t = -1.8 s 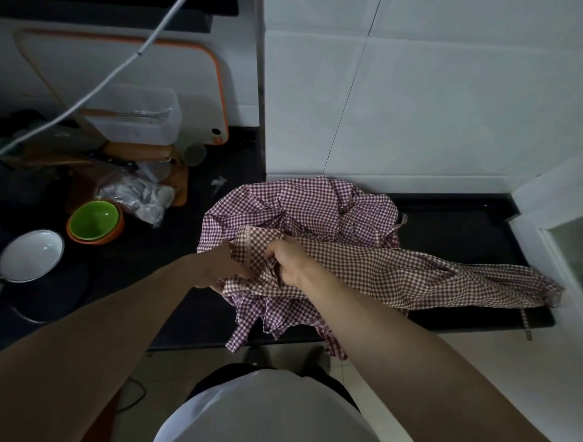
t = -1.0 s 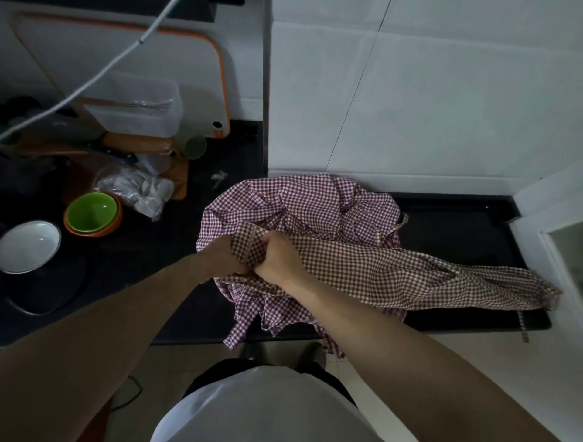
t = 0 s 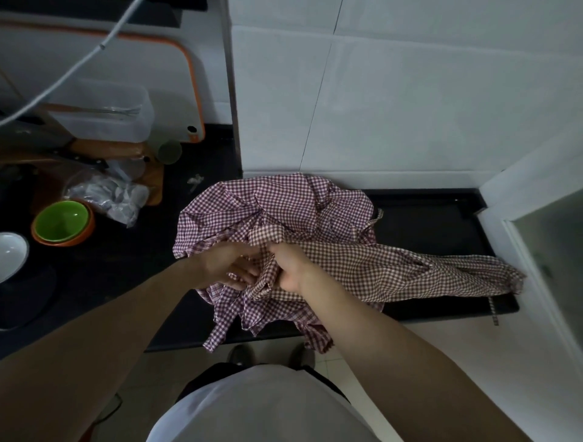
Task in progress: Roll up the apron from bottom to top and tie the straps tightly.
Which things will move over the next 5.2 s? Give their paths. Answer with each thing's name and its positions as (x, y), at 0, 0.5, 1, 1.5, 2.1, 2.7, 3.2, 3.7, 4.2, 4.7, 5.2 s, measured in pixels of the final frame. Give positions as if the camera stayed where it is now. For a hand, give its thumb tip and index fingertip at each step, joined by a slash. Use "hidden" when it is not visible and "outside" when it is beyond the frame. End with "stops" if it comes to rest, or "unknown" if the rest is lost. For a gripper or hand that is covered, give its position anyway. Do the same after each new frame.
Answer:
brown and white checkered apron: (373, 272) (378, 273) (381, 274) (399, 274) (404, 274) (410, 276) (417, 277) (428, 277) (426, 277) (431, 277) (422, 273)
left hand: (262, 253)/(259, 262) (271, 268)/(254, 278) (284, 271)/(266, 273) (300, 272)/(298, 272) (327, 273)/(311, 282) (332, 277)/(322, 281) (352, 282)/(337, 265) (354, 283)/(352, 285) (371, 284)/(352, 278) (373, 273)/(343, 264) (354, 261)/(342, 244)
right hand: (269, 245)/(256, 253) (284, 251)/(282, 245) (290, 264)/(294, 256) (308, 251)/(305, 257) (325, 248)/(331, 247) (327, 261)/(350, 247) (337, 257)/(347, 255) (362, 256)/(362, 253) (370, 265)/(382, 261) (399, 274)/(401, 255) (373, 274)/(376, 252)

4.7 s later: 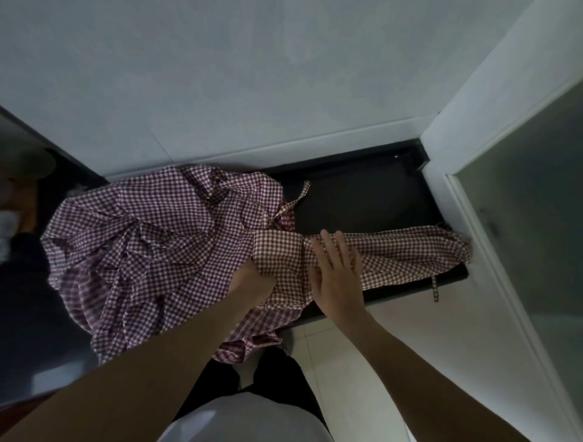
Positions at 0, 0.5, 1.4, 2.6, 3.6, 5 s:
brown and white checkered apron: (351, 262) (342, 259) (359, 262) (366, 265) (371, 256) (358, 253)
left hand: (281, 270)/(258, 260) (256, 260)/(244, 241) (304, 264)/(293, 243) (314, 263)/(280, 247) (345, 266)/(321, 255) (350, 270)/(336, 268)
right hand: (312, 266)/(315, 241) (285, 268)/(292, 240) (309, 266)/(313, 250) (325, 260)/(337, 253) (350, 240)/(358, 242) (361, 258)/(366, 244)

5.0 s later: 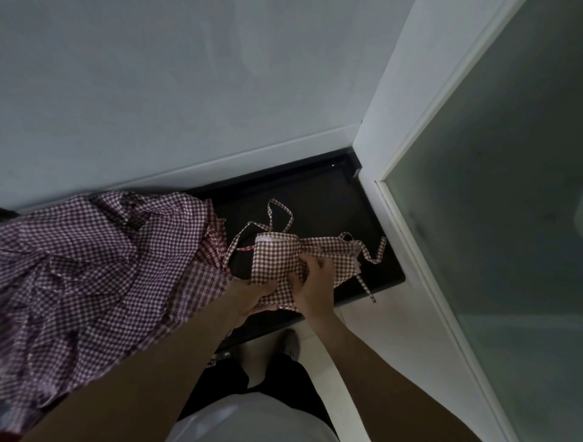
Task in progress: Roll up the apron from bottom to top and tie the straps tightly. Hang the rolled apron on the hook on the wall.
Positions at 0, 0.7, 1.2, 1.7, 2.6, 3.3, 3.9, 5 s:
brown and white checkered apron: (290, 267) (313, 266) (320, 265) (329, 226) (316, 248) (319, 261) (324, 271) (272, 262)
left hand: (279, 285)/(270, 283) (310, 280)/(293, 274) (323, 270)/(308, 262) (324, 232)/(320, 227) (289, 226)/(273, 222) (277, 223)/(271, 223) (285, 234)/(288, 247) (281, 240)/(268, 250)
right hand: (293, 271)/(300, 257) (308, 260)/(324, 255) (331, 263)/(340, 259) (320, 222)/(318, 224) (313, 255)/(312, 229) (313, 264)/(313, 241) (320, 287)/(314, 246) (274, 193)/(278, 193)

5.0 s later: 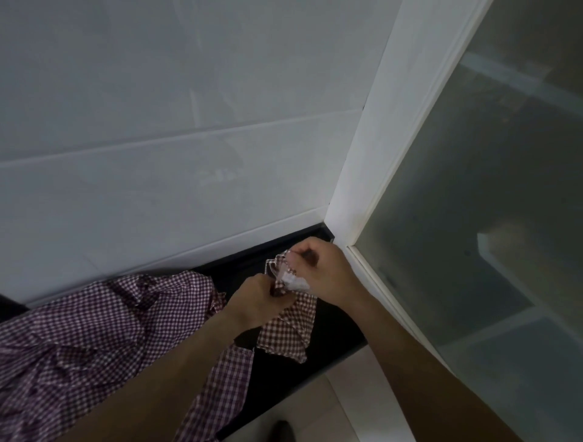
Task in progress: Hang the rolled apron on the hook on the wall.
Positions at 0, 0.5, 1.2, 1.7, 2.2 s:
brown and white checkered apron: (290, 312) (276, 285) (298, 302) (297, 339) (304, 331)
left hand: (292, 295)/(282, 305) (266, 264)/(279, 271) (269, 290)/(268, 303) (315, 336)/(308, 344) (316, 328)/(314, 329)
right hand: (289, 255)/(291, 255) (319, 295)/(320, 269) (311, 302)/(329, 319) (310, 335)/(322, 342) (318, 292)/(322, 308)

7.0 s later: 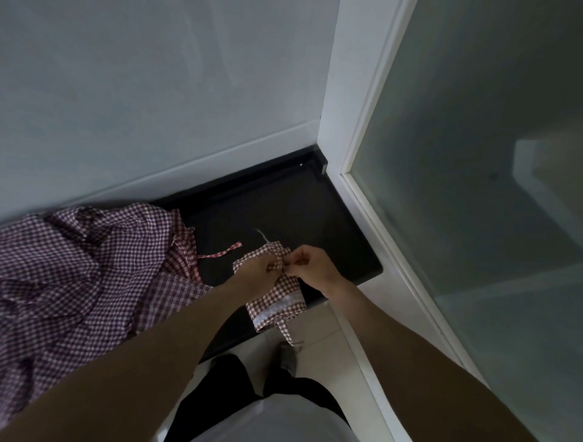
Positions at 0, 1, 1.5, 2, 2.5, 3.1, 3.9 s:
brown and white checkered apron: (271, 286) (270, 287) (272, 286) (271, 280) (269, 271) (262, 257) (275, 257)
left hand: (277, 262)/(278, 264) (276, 263)/(278, 269) (272, 260)/(274, 265) (249, 278)/(256, 275) (233, 284)/(248, 283) (252, 235)/(255, 246) (267, 249)/(274, 241)
right hand: (284, 271)/(288, 264) (278, 270)/(280, 280) (308, 230)/(307, 241) (304, 231)/(303, 244) (316, 220)/(313, 235) (293, 235)/(287, 254) (302, 246)/(317, 233)

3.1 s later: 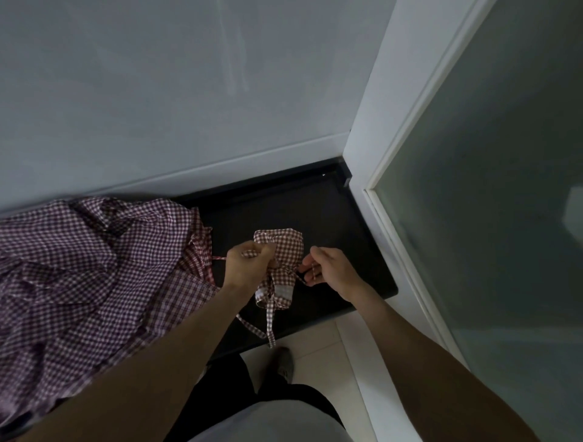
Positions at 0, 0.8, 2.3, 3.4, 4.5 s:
brown and white checkered apron: (279, 267) (291, 268) (299, 275) (308, 281) (306, 286)
left hand: (271, 244)/(273, 255) (284, 259)/(292, 252) (295, 257)/(301, 267) (301, 259)/(301, 252) (315, 261)/(312, 261)
right hand: (312, 248)/(303, 266) (320, 259)/(335, 248) (325, 267)/(332, 280) (318, 267)/(313, 262) (309, 271)/(307, 273)

